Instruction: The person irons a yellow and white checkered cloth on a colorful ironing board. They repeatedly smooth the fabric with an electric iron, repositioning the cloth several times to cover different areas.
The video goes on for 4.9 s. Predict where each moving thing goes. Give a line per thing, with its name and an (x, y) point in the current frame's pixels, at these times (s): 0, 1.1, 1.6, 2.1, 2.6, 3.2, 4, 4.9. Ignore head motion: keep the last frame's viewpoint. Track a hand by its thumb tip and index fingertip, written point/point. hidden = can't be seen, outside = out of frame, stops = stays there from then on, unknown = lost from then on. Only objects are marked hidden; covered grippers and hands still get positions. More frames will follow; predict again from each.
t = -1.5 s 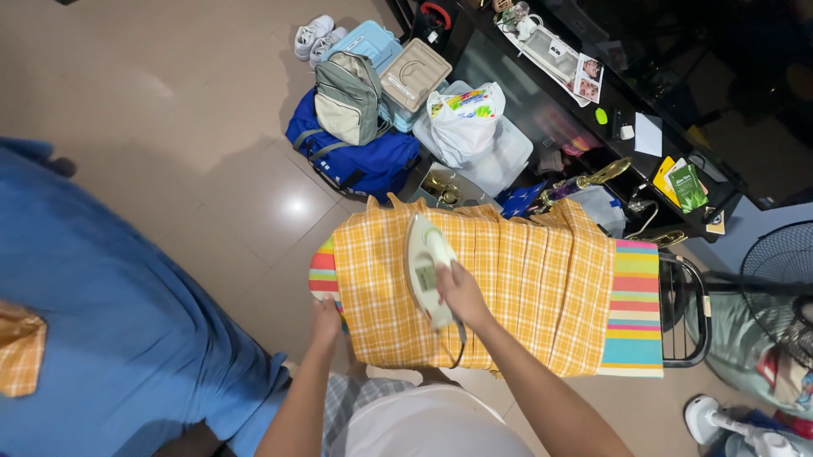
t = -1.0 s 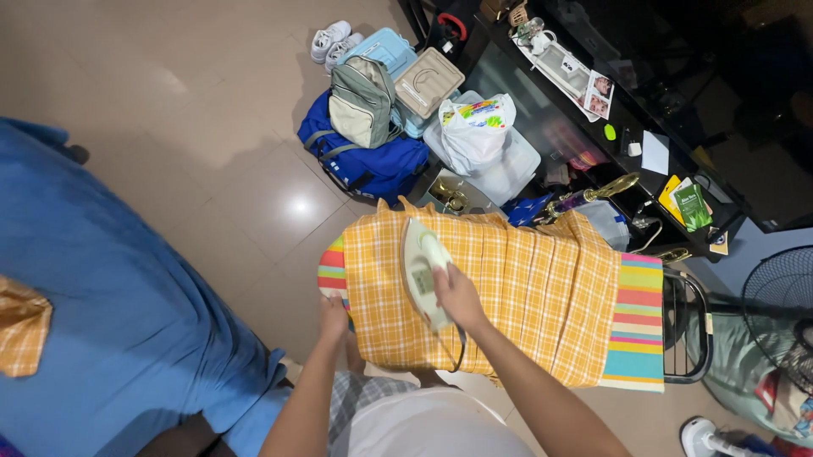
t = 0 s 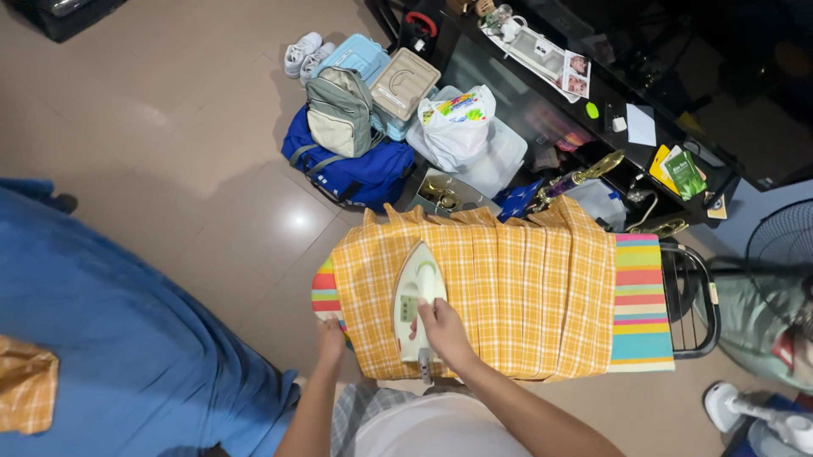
white and pale green electric iron: (419, 300) (457, 312) (462, 243) (469, 292) (461, 307) (451, 269) (507, 305) (489, 241)
right hand: (420, 296)/(418, 314) (459, 325)/(454, 330) (461, 239)/(457, 257) (467, 295)/(463, 308) (459, 317)/(461, 327) (451, 273)/(456, 278) (519, 309)/(508, 320) (496, 238)/(495, 254)

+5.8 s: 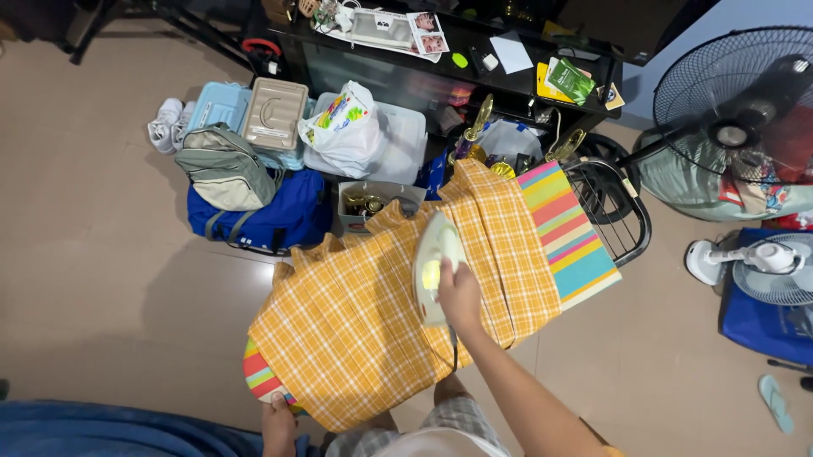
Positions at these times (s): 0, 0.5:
white and pale green electric iron: (438, 267) (454, 315)
right hand: (443, 258)/(442, 278) (459, 316)/(465, 319)

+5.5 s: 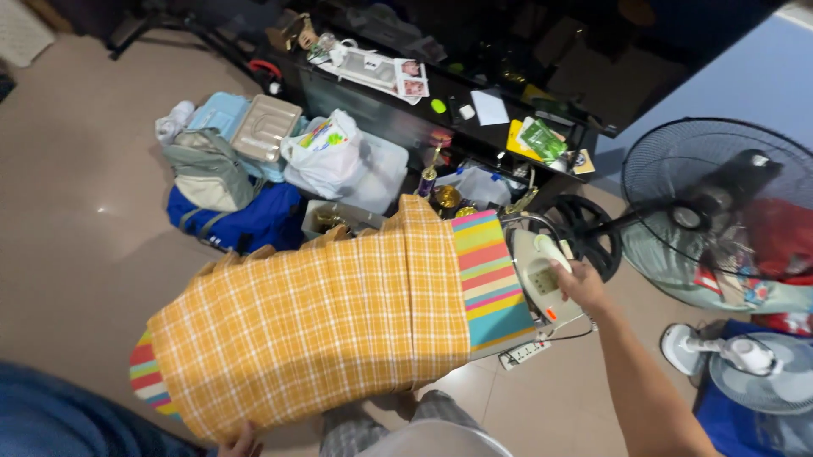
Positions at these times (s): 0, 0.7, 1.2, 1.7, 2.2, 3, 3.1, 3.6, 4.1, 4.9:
white and pale green electric iron: (544, 272) (541, 283) (541, 283) (541, 283) (541, 283) (541, 283) (541, 283) (541, 283) (541, 283) (536, 289)
yellow and white checkered pleated skirt: (311, 324) (325, 350) (327, 366) (327, 371) (330, 371) (300, 338) stops
right hand: (550, 263)/(553, 279) (424, 417)/(435, 389) (434, 450)/(433, 446) outside outside (460, 434)/(460, 425) (454, 412)/(450, 400) (414, 261)/(397, 232) (409, 249)/(395, 220) (540, 296)/(552, 295)

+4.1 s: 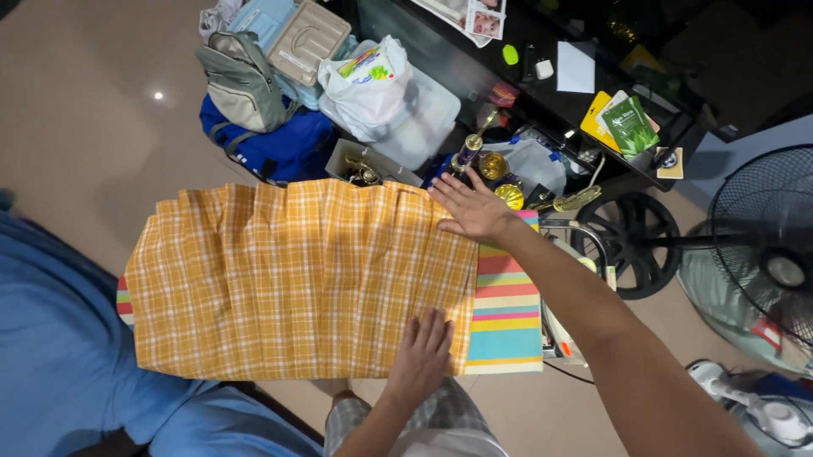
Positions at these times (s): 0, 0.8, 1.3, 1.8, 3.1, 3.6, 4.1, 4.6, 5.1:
white and pale green electric iron: (565, 317) (576, 312) (446, 336) (450, 283) (447, 327) (447, 261) (443, 314) (440, 329) (447, 276)
left hand: (450, 357)/(449, 321) (420, 397)/(424, 367) (406, 404)/(417, 381) (400, 403)/(408, 386) (404, 392)/(421, 368) (401, 398)/(418, 364) (395, 396)/(409, 371) (391, 394)/(406, 368) (389, 391)/(404, 370)
right hand: (439, 225)/(433, 186) (577, 324)/(592, 325) (454, 357)/(474, 332) (459, 295)/(484, 280) (456, 348)/(473, 323) (451, 263)/(477, 262) (451, 324)/(462, 306) (445, 347)/(467, 323) (451, 284)/(475, 279)

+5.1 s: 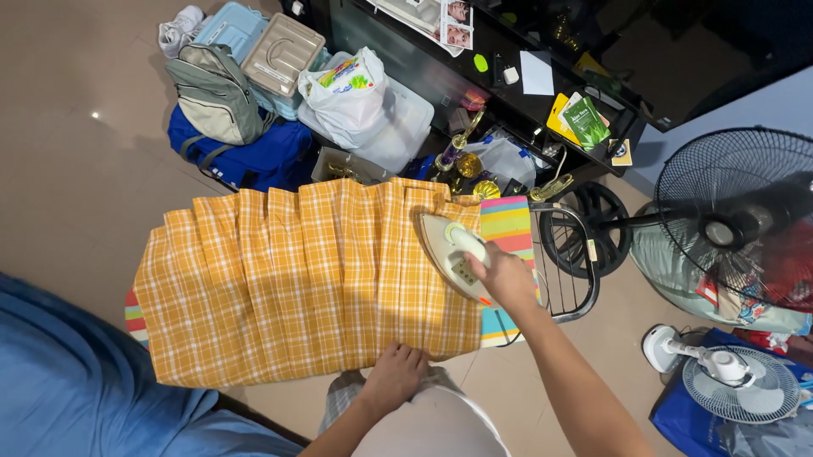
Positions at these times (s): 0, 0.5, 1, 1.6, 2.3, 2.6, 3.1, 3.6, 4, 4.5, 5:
white and pale green electric iron: (459, 254) (453, 218) (462, 199) (444, 345) (434, 259) (429, 228) (431, 252) (438, 326) (429, 349) (409, 315) (393, 264)
yellow and white checkered pleated skirt: (311, 284) (311, 284) (311, 284) (311, 284) (311, 284) (311, 284) (311, 284) (311, 284) (330, 291) stops
left hand: (411, 372)/(422, 350) (414, 370)/(419, 356) (410, 374)/(417, 352) (351, 375)/(353, 349) (346, 371)/(351, 346) (342, 373)/(350, 347) (341, 375)/(349, 348) (346, 317)/(344, 306) (398, 206)/(377, 182) (386, 196)/(393, 180) (387, 196)/(391, 184)
right hand: (465, 259)/(485, 254) (461, 215)/(481, 213) (470, 189)/(481, 198) (456, 366)/(466, 337) (439, 259)/(460, 258) (434, 218)/(454, 220) (435, 245)/(450, 254) (446, 330)/(461, 328) (439, 371)/(453, 354) (413, 335)/(433, 329) (395, 274)/(415, 283)

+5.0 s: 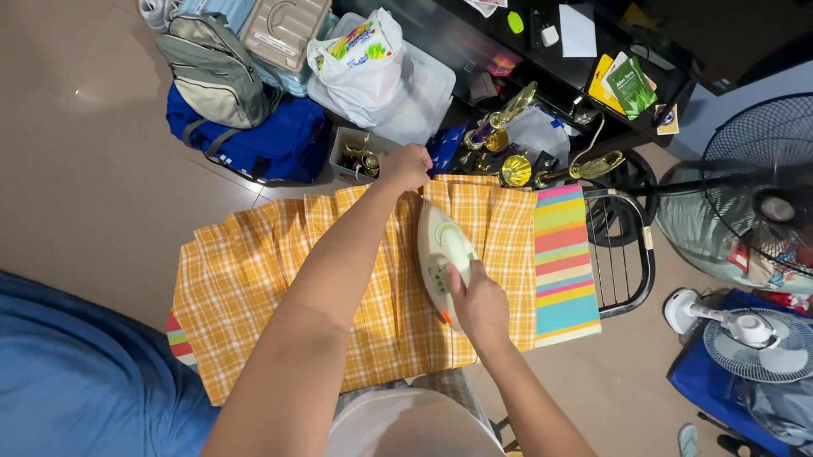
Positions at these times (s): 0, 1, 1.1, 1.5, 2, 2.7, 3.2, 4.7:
white and pale green electric iron: (446, 259) (445, 303) (442, 291) (452, 317) (431, 360) (394, 291) (403, 320) (395, 294)
yellow and white checkered pleated skirt: (371, 289) (373, 285) (373, 284) (368, 285) (363, 271) (355, 276) (357, 283) (353, 283)
left hand: (424, 180)/(428, 167) (422, 174)/(427, 165) (423, 170)/(426, 163) (401, 200)/(375, 162) (381, 187)/(367, 166) (374, 186)/(376, 168) (374, 183)/(373, 167) (373, 177)/(369, 166)
right hand: (450, 271)/(469, 277) (445, 316)/(460, 326) (444, 302)/(462, 312) (458, 329)/(471, 331) (437, 381)/(450, 373) (395, 300)/(413, 309) (404, 333)/(422, 337) (396, 303)/(416, 309)

